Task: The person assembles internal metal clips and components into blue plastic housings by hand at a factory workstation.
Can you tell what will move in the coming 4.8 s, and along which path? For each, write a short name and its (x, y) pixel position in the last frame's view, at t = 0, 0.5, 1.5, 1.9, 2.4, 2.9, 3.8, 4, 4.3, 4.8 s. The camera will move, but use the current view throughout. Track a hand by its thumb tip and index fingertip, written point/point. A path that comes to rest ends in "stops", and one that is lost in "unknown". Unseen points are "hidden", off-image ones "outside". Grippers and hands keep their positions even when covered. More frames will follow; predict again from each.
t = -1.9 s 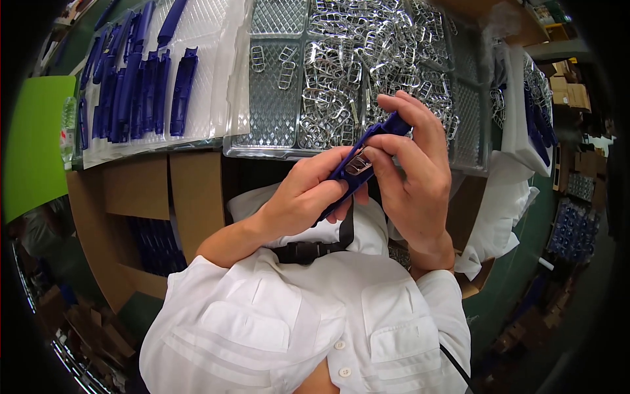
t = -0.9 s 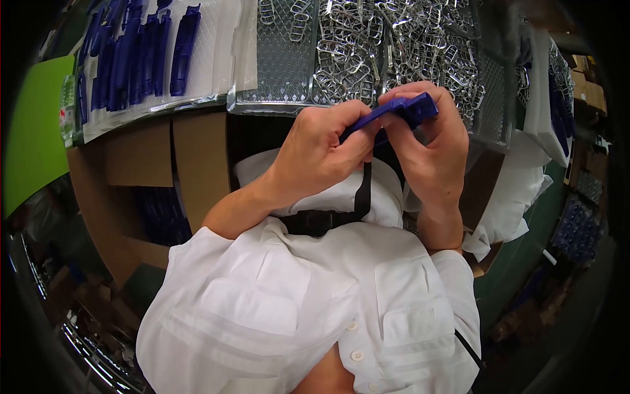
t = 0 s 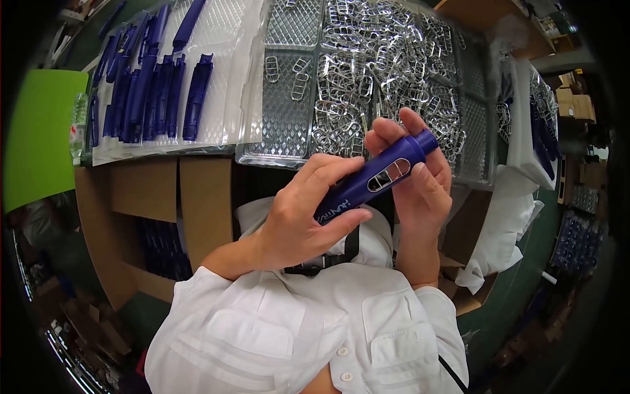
blue plastic housing: (376, 177) (373, 174) (374, 180) (373, 159) (367, 163) (328, 113) (293, 149) (296, 154) (307, 150) (358, 166)
chrome metal clip: (389, 174) (386, 169) (375, 190) (367, 168) (467, 133) (516, 116) hidden hidden hidden hidden
chrome metal clip: hidden hidden hidden hidden hidden hidden hidden hidden (424, 68) (384, 164)
left hand: (364, 213)/(361, 159) (361, 214)/(356, 160) (357, 198)/(362, 166) (353, 172)/(364, 159) (360, 151)/(372, 157) (309, 101)/(350, 119) (277, 158)/(304, 132) (273, 163)/(303, 134) (287, 153)/(317, 129) (336, 171)/(362, 152)
right hand: (422, 166)/(402, 108) (417, 158)/(397, 103) (375, 189)/(379, 140) (363, 172)/(370, 135) (379, 170)/(372, 154) (516, 121)/(512, 116) (426, 75)/(431, 69) (416, 80)/(425, 75) (430, 76)/(432, 74) (406, 169)/(411, 151)

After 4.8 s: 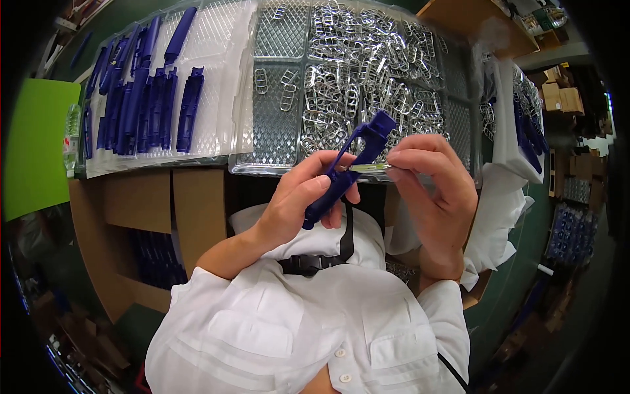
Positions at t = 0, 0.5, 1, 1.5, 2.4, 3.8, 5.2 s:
blue plastic housing: (346, 171) (352, 183) (348, 179) (353, 170) (369, 175) (380, 210) (418, 162)
chrome metal clip: (370, 167) (353, 179) (348, 176) (354, 175) (383, 170) (388, 217) hidden
left hand: (325, 177)/(350, 158) (331, 187)/(354, 175) (327, 190)/(349, 173) (348, 176)/(348, 187) (352, 212)/(350, 165) (365, 226)/(376, 206) (414, 151)/(413, 174)
right hand: (391, 172)/(394, 154) (376, 164)/(378, 157) (367, 161)/(375, 141) (363, 163)/(369, 145) (400, 181)/(386, 118) (378, 221)/(396, 178) (428, 162)/(413, 146)

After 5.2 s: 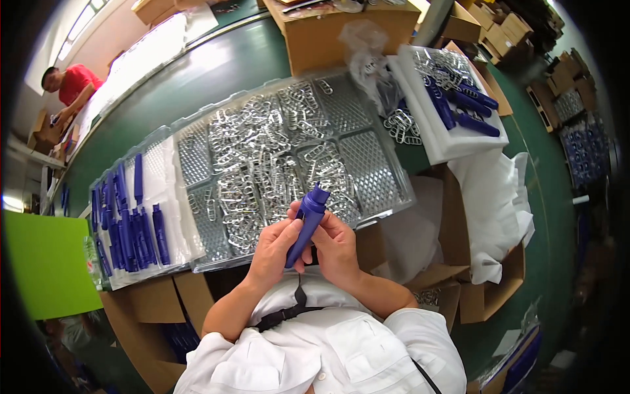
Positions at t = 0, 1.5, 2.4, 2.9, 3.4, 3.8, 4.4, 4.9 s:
blue plastic housing: (306, 226) (229, 250) (230, 219) (252, 250) (250, 249) (252, 248) (258, 246) (251, 256)
chrome metal clip: hidden (282, 133) (255, 238) (235, 248) (243, 252) (251, 251) (256, 246) (249, 249)
left hand: (294, 220)/(310, 236) (217, 264)/(235, 245) (245, 248)/(235, 218) (246, 261)/(254, 241) (251, 264)/(257, 243) (253, 265)/(259, 245) (257, 251)/(266, 261) (241, 273)/(249, 247)
right hand: (312, 223)/(299, 214) (285, 133)/(284, 127) (267, 237)/(253, 221) (246, 241)/(239, 234) (248, 239)/(248, 237) (252, 237)/(250, 229) (255, 242)/(252, 228) (258, 244)/(250, 220)

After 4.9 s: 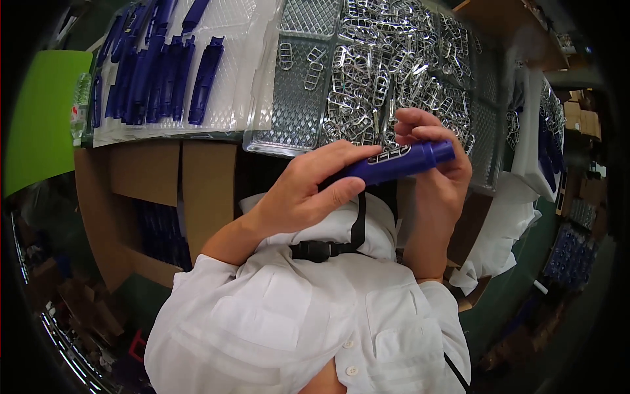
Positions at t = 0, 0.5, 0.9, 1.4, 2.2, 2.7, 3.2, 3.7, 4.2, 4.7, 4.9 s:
blue plastic housing: (388, 165) (387, 163) (390, 162) (395, 152) (396, 147) (323, 69) (283, 18) (258, 7) (361, 79) (522, 158) (532, 161)
chrome metal clip: (390, 155) (395, 160) (396, 160) (396, 155) (403, 150) (331, 90) (303, 68) (296, 52) (365, 88) (524, 152) (532, 156)
left hand: (364, 183)/(376, 149) (368, 195)/(368, 145) (368, 196)/(368, 146) (362, 194)/(375, 162) (358, 191)/(354, 143) (316, 165)/(307, 125) (306, 148)/(285, 108) (303, 146)/(279, 102) (347, 159)/(326, 117) (268, 170)/(254, 135) (144, 181)/(138, 171)
right hand: (411, 155)/(416, 121) (419, 174)/(409, 108) (422, 171)/(411, 104) (422, 160)/(408, 100) (427, 153)/(418, 92) (384, 115)/(376, 62) (382, 128)/(375, 77) (383, 132)/(378, 80) (363, 157)/(370, 100) (518, 172)/(525, 162) (531, 176)/(537, 171)

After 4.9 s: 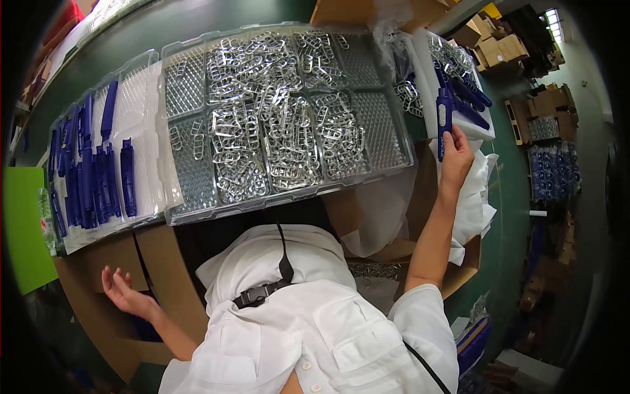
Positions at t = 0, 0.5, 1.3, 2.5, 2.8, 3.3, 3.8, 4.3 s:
blue plastic housing: (444, 118) (455, 95) hidden (449, 102) stops
chrome metal clip: (442, 114) (453, 89) hidden hidden hidden hidden hidden hidden
blue plastic housing: hidden hidden hidden (170, 213) (252, 168) (267, 147) (258, 168) (268, 184)
chrome metal clip: hidden hidden hidden (289, 140) (321, 154) (291, 172) (311, 186) (261, 194)
left hand: (113, 274)/(106, 268) (155, 306)/(152, 304) (179, 326)/(166, 329) (142, 242)/(178, 207) (253, 192)/(247, 162) (277, 180)/(265, 150) (252, 189)/(254, 165) (261, 206)/(266, 184)
right hand: (450, 133)/(454, 125) (463, 97)/(465, 92) (325, 121)/(317, 106) (308, 138)/(298, 133) (325, 167)/(320, 159) (299, 172)/(308, 158) (316, 187)/(300, 162) (276, 180)/(270, 170)

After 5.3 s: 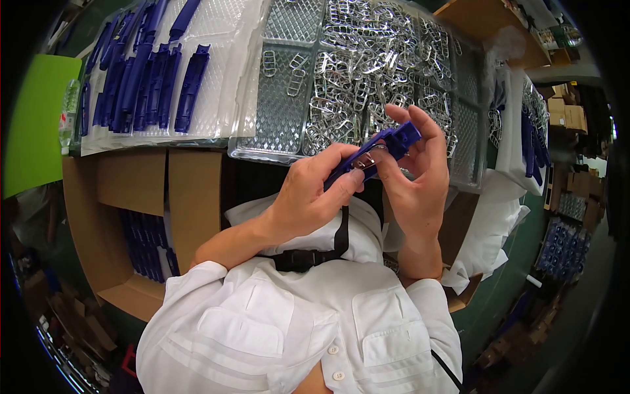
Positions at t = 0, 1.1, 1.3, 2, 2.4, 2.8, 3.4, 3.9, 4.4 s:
blue plastic housing: (369, 158) (361, 181) (361, 178) (320, 68) outside stops
chrome metal clip: (365, 163) (374, 183) (375, 178) (336, 51) hidden hidden hidden hidden hidden
blue plastic housing: hidden hidden hidden hidden hidden hidden hidden (145, 233) (243, 173)
chrome metal clip: hidden hidden hidden hidden hidden hidden hidden (431, 120) (389, 164)
left hand: (354, 175)/(364, 158) (351, 205)/(352, 159) (350, 204)/(352, 157) (324, 75)/(309, 45) outside (129, 213)/(123, 208) (156, 239)/(153, 236) (152, 238)/(147, 237) (211, 177)/(241, 148)
right hand: (380, 149)/(403, 119) (381, 164)/(394, 146) (381, 159)/(394, 140) (404, 141)/(409, 120) (414, 146)/(415, 133) (388, 118)/(390, 105) (430, 97)/(427, 85) (445, 120)/(444, 108) (407, 158)/(412, 140)

